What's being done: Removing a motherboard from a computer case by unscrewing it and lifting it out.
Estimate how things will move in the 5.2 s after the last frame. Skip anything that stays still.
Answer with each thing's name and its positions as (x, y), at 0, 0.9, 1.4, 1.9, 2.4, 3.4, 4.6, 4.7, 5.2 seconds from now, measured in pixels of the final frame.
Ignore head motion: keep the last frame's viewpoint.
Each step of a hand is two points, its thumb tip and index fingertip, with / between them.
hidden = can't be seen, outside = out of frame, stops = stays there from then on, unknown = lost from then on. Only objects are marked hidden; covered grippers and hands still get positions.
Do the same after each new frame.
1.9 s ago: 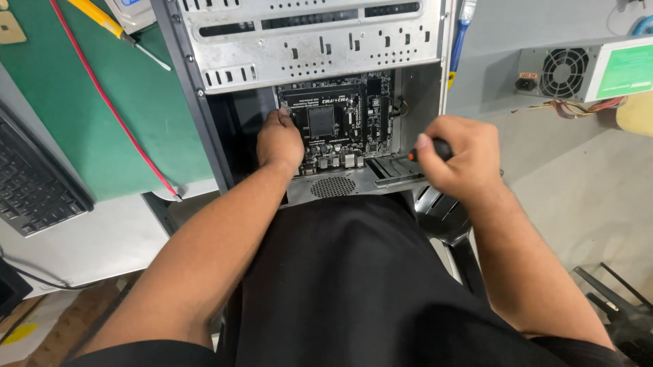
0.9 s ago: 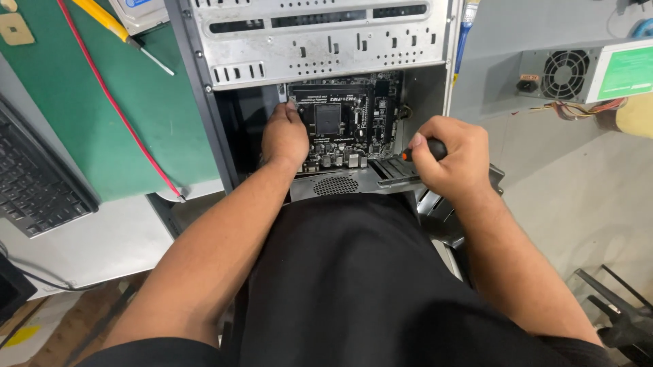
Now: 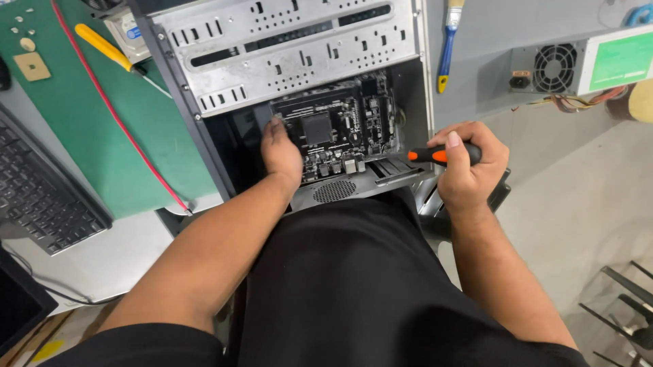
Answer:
black motherboard: (335, 127) (335, 159) (266, 207) (40, 181) (93, 124) (94, 174) (90, 190) stops
orange and black screwdriver: (416, 156) (474, 160) (489, 152) (399, 171) (422, 195) (422, 201) (424, 155) stops
open computer case: (301, 97) (301, 97) (301, 97) (301, 97) (301, 97) (301, 97) (301, 98) (303, 94) (280, 82)
left hand: (276, 120)/(282, 118) (258, 149)/(281, 163) (188, 200)/(219, 190) (62, 235)/(88, 204) (98, 181)/(132, 169) (105, 222)/(120, 210) (226, 193)/(193, 164) (224, 197)/(195, 164) (214, 227)/(148, 165)
right hand: (452, 132)/(438, 148) (566, 134)/(541, 145) (540, 124)/(521, 138) (427, 131)/(418, 145) (436, 141)/(427, 157) (428, 143)/(420, 157) (396, 155)/(421, 139) (401, 155)/(420, 145) (405, 153)/(409, 144)

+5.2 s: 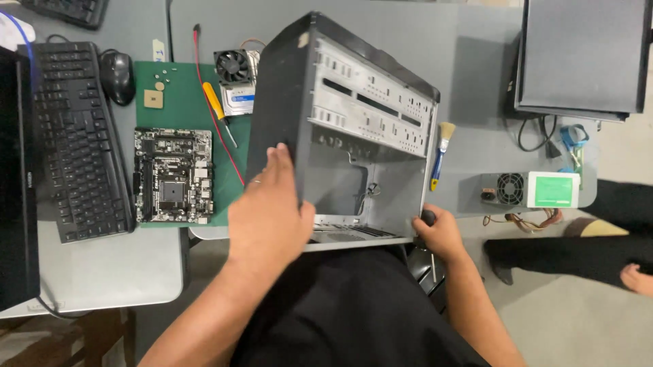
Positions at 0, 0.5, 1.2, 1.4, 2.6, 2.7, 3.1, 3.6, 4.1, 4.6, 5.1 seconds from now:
orange and black screwdriver: (430, 224) (458, 229) (520, 240) (532, 237) hidden hidden hidden hidden (541, 181) (427, 249) (427, 241)
open computer case: (342, 143) (411, 153) (382, 161) (397, 175) (413, 128) (417, 126) (418, 129) (419, 128) (421, 124) (408, 132) (413, 136)
silver I/O shield plate: hidden hidden (393, 246) (393, 246) (370, 221) (367, 217) (300, 191) (254, 177) stops
red SATA cable: (210, 112) (210, 112) (210, 112) (210, 112) (210, 112) (210, 112) (210, 112) (215, 122) (208, 132) stops
left hand: (305, 205)/(281, 148) (377, 198)/(345, 145) (290, 154)/(301, 172) (287, 169)/(288, 193) (347, 216)/(352, 214) (341, 213)/(344, 213) (291, 218)/(282, 204) (258, 213)/(244, 192) (300, 197)/(302, 195) (352, 144)/(347, 103) (377, 195)/(347, 158)
right hand: (415, 221)/(418, 216) (422, 213)/(429, 201) (517, 209)/(505, 221) (534, 203)/(524, 214) (548, 134)/(531, 150) (546, 136)/(530, 145) (549, 135)/(534, 146) (549, 140)/(528, 149) (587, 161)/(564, 164) (458, 242)/(458, 231) (459, 218)/(444, 228)

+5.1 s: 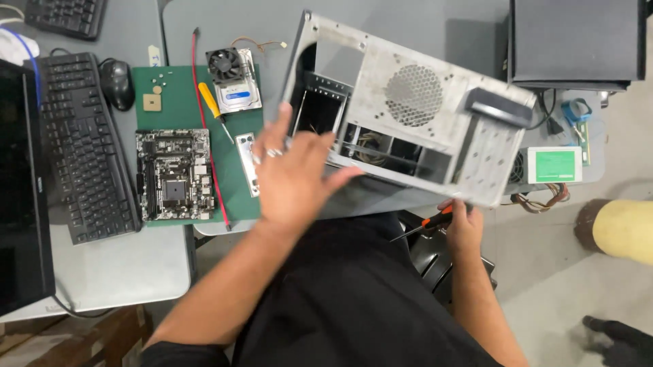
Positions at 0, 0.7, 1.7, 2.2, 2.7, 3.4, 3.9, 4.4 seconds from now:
orange and black screwdriver: (425, 223) (405, 208) hidden hidden hidden hidden hidden hidden
open computer case: (403, 117) (421, 110) (406, 105) (404, 107) (406, 111) (414, 112) (437, 110) (445, 113)
left hand: (361, 171)/(329, 136) (392, 183)/(358, 170) (373, 154)/(344, 170) (373, 157)/(347, 173) (373, 159)/(347, 172) (374, 161)/(348, 176) (374, 172)/(360, 176) (370, 178)/(363, 174)
right hand: (456, 197)/(442, 209) (418, 207)/(424, 198) (346, 187)/(363, 198) (344, 185)/(358, 195) (343, 183)/(355, 195) (349, 181)/(358, 193) (351, 182)/(355, 181) (346, 180)/(357, 183)

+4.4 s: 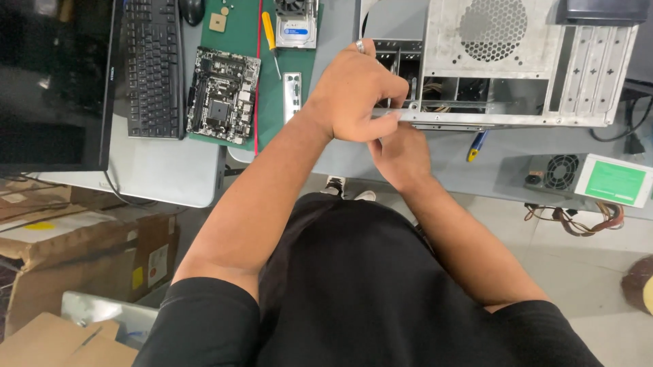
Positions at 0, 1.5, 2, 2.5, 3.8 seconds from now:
open computer case: (488, 61) (439, 58) (446, 58) (450, 64) (449, 50)
left hand: (390, 118)/(385, 114) (368, 87)/(348, 84) (368, 82)/(348, 81) stops
right hand: (374, 133)/(385, 139) (352, 119)/(363, 100) (357, 129)/(357, 129) (357, 131)/(361, 127) (347, 134)/(357, 132)

